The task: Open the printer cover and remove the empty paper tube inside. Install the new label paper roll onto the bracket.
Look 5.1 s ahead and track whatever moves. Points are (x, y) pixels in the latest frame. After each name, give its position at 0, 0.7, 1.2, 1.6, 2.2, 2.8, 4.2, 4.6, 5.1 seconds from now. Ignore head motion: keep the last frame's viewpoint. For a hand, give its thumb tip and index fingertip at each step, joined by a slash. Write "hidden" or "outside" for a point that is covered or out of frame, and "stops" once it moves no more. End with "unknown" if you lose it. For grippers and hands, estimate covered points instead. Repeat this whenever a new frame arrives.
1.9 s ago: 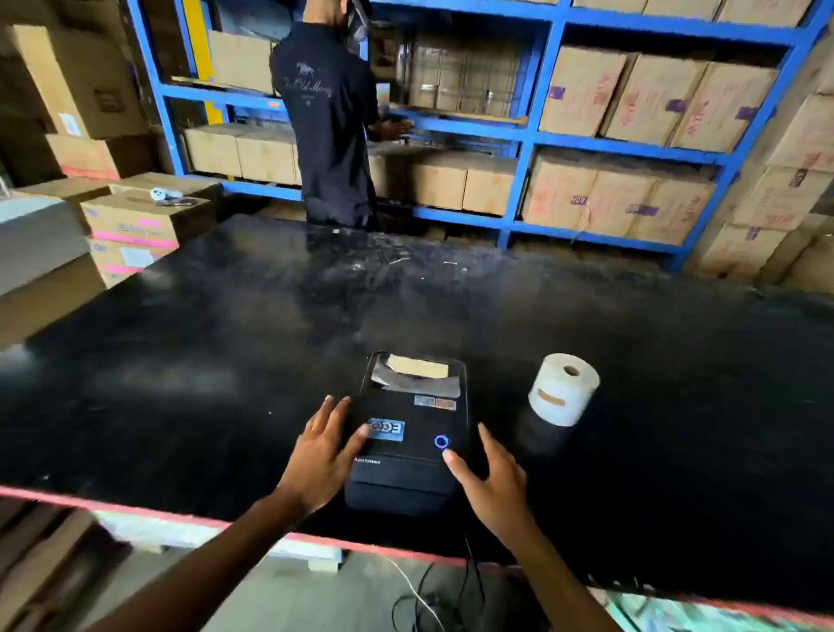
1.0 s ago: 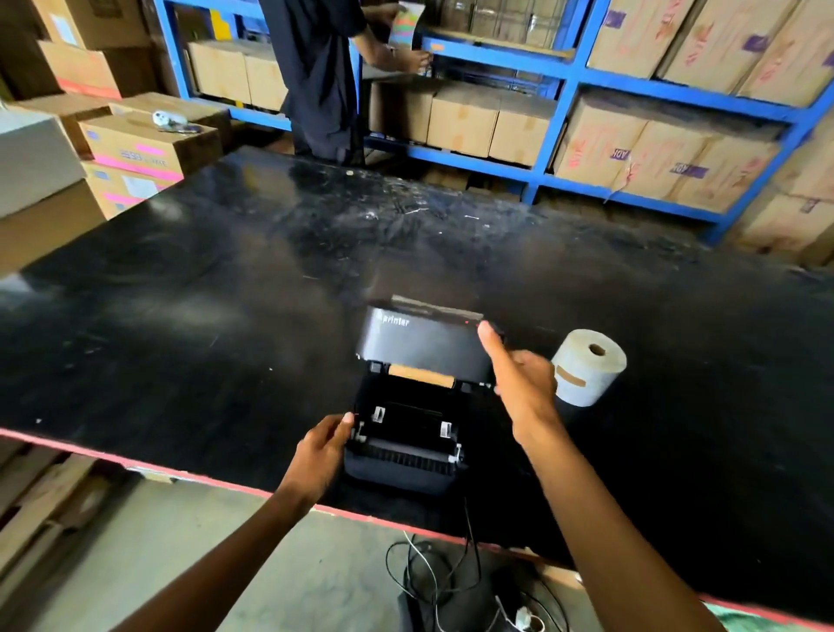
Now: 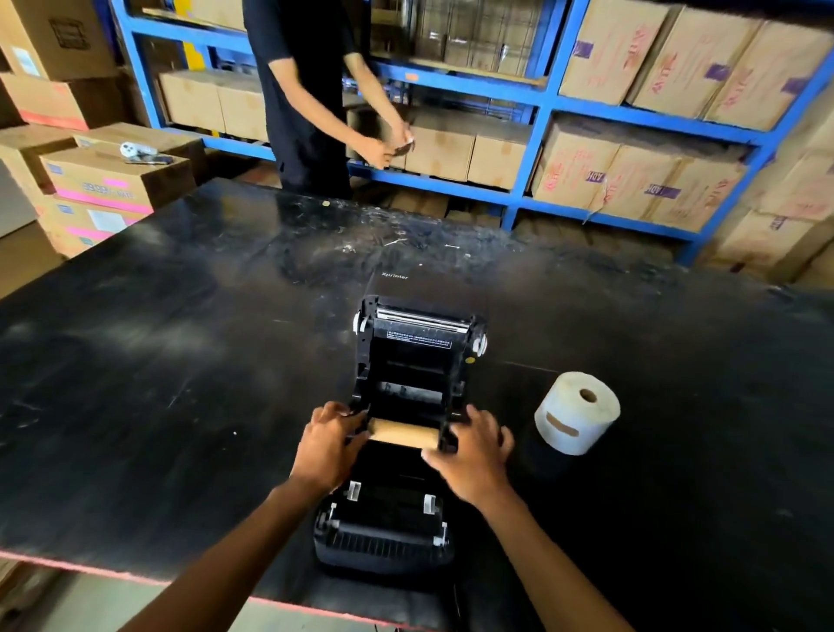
empty brown cardboard tube: (404, 434) (555, 448) (639, 499) (632, 494) (609, 491) (635, 527) stops
white label paper roll: (576, 413) (576, 413) (576, 413) (576, 413) (576, 413) (574, 408) (632, 346) (624, 363) (605, 407)
black roll spindle: (442, 439) (586, 449) (616, 500) (640, 500) (599, 535) stops
black spindle end disc: (367, 427) (502, 430) hidden hidden hidden hidden hidden hidden hidden
strip of brown tape: (562, 425) (562, 425) (562, 425) (562, 425) (562, 425) hidden (673, 353) (690, 373) (704, 476)
left hand: (367, 432)/(365, 415) (516, 422)/(511, 429) (542, 480)/(527, 459) (580, 475)/(576, 471) (563, 493)/(552, 485) (551, 402)/(545, 416) (647, 332)/(620, 352) (638, 344)/(622, 363) (604, 385)/(600, 401)
right hand: (426, 446)/(444, 422) (580, 449)/(564, 454) (655, 492)/(647, 509) (635, 485)/(634, 508) (621, 517)/(638, 541) (569, 421)/(580, 392) (680, 338)/(677, 303) (665, 368)/(664, 363) (704, 460)/(698, 468)

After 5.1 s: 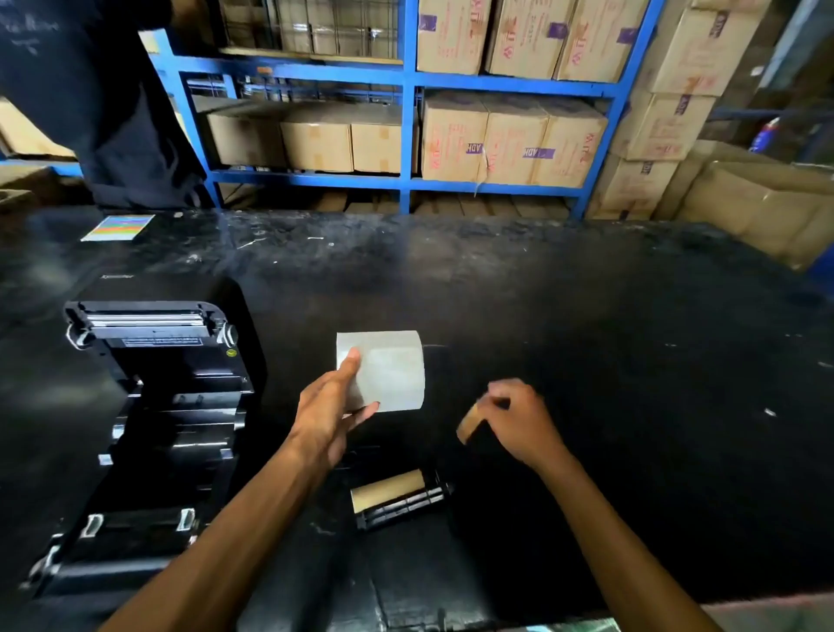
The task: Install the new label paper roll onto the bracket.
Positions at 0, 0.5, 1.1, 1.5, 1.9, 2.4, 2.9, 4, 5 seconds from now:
white label paper roll: (382, 371) (373, 404) (352, 420) (368, 404) (391, 389) (415, 408) (418, 391) (426, 415) (406, 393)
black roll spindle: (404, 506) (404, 506) (449, 451) (452, 393) (442, 370) (362, 401) (370, 382) (376, 410) hidden
black spindle end disc: hidden hidden hidden hidden hidden hidden hidden (365, 416) (359, 392)
strip of brown tape: (470, 421) (487, 511) stops
left hand: (358, 350)/(370, 366) (346, 388)/(362, 393) (323, 406)/(336, 413) (332, 394)/(349, 395) (366, 375)/(373, 375) (396, 392)/(388, 386) (392, 366)/(398, 372) (360, 393)/(385, 392) (353, 385)/(365, 371)
right hand: (482, 405)/(479, 414) (488, 488)/(490, 467) (479, 431)/(490, 441) (487, 385)/(488, 393) (450, 377)/(445, 359) (440, 381)/(452, 363) (433, 365)/(432, 369) (444, 385)/(444, 381) (420, 368)/(426, 367)

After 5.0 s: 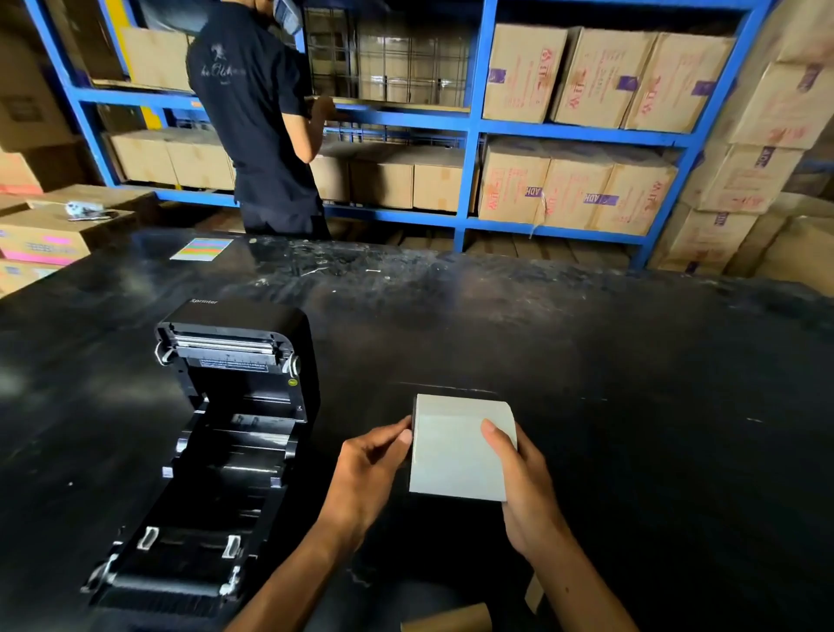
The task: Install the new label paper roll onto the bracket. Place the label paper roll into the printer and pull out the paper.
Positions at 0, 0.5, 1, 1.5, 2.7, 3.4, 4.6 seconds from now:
white label paper roll: (460, 447) (378, 440) (197, 448) (164, 449) (208, 461) (213, 468) (214, 474)
left hand: (408, 432)/(420, 419) (344, 425)/(364, 421) (150, 441)/(186, 430) (127, 438)/(163, 422) (173, 467)/(194, 437) (179, 476)/(195, 445) (180, 497)/(157, 519)
right hand: (478, 423)/(483, 421) (389, 427)/(420, 390) (209, 443)/(258, 391) (177, 446)/(222, 395) (211, 477)/(257, 420) (220, 480)/(262, 422) (227, 513)/(212, 519)

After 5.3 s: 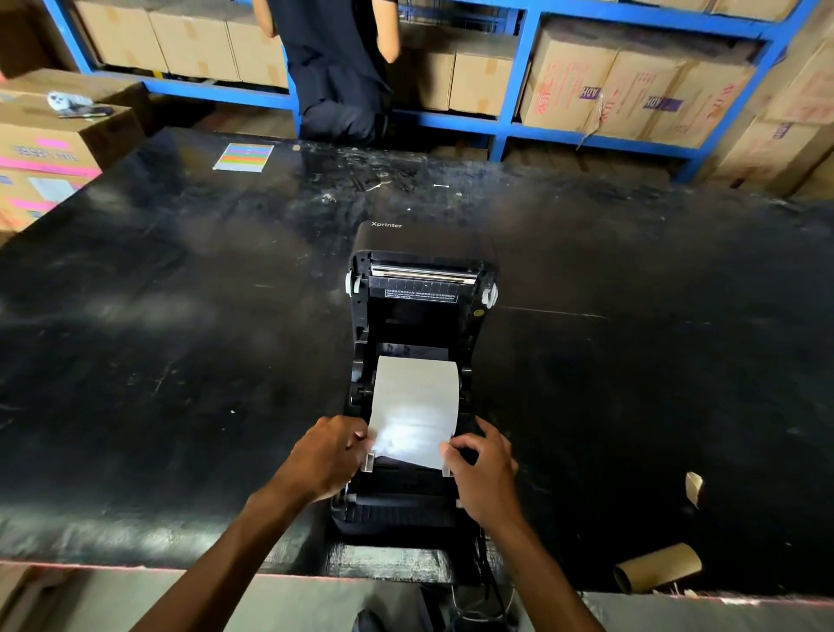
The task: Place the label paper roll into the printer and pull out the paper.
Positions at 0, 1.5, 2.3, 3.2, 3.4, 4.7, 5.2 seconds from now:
white label paper roll: (414, 405) (416, 405) (417, 407) (414, 404) (414, 405) (413, 411) (414, 433)
left hand: (371, 433)/(366, 456) (374, 439)/(372, 454) (376, 440)/(367, 456) (375, 439)/(360, 458) (375, 434)/(367, 451) (375, 444)/(363, 453) (365, 549)/(381, 540)
right hand: (442, 443)/(442, 452) (444, 446)/(442, 458) (444, 448)/(443, 463) (445, 444)/(442, 459) (447, 451)/(442, 463) (437, 489)/(434, 496) (444, 549)/(439, 560)

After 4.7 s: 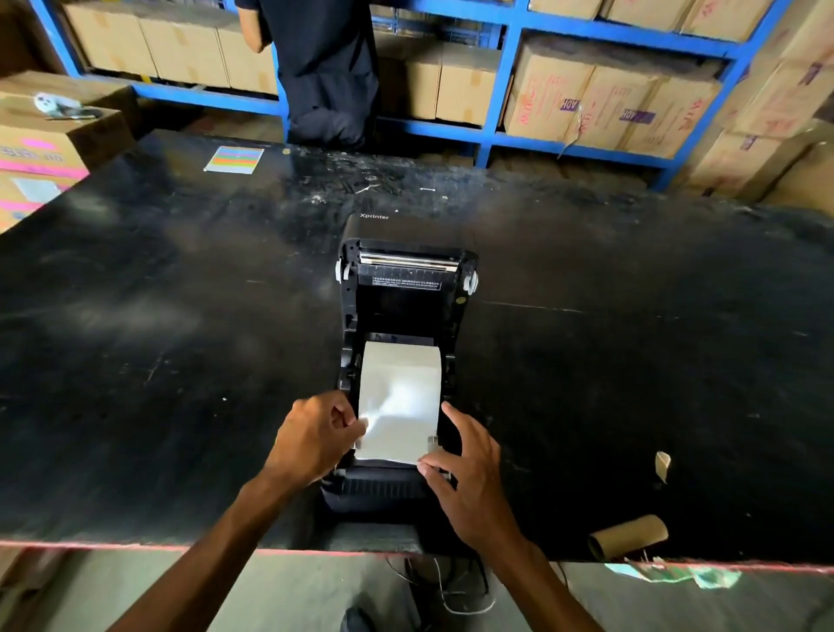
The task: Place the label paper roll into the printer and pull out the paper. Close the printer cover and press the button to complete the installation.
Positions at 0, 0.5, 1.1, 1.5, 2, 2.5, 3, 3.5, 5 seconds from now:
black printer cover: (408, 266) (408, 266) (408, 266) (398, 263) (401, 293) (400, 405) stops
white label paper roll: (400, 391) (400, 408) (399, 412) (400, 401) (400, 401) hidden hidden hidden hidden
left hand: (364, 421)/(352, 428) (354, 514)/(369, 507) (333, 534)/(344, 506) (296, 438)/(321, 464) (304, 451)/(331, 475) (332, 432)/(346, 460) (341, 445)/(337, 475) stops
right hand: (422, 462)/(419, 469) (428, 513)/(424, 524) (416, 568)/(420, 556) (426, 282)/(436, 248) (455, 311)/(449, 311) (431, 488)/(457, 399) (450, 461)/(441, 480) (455, 458)/(450, 474) (468, 459)/(454, 501)

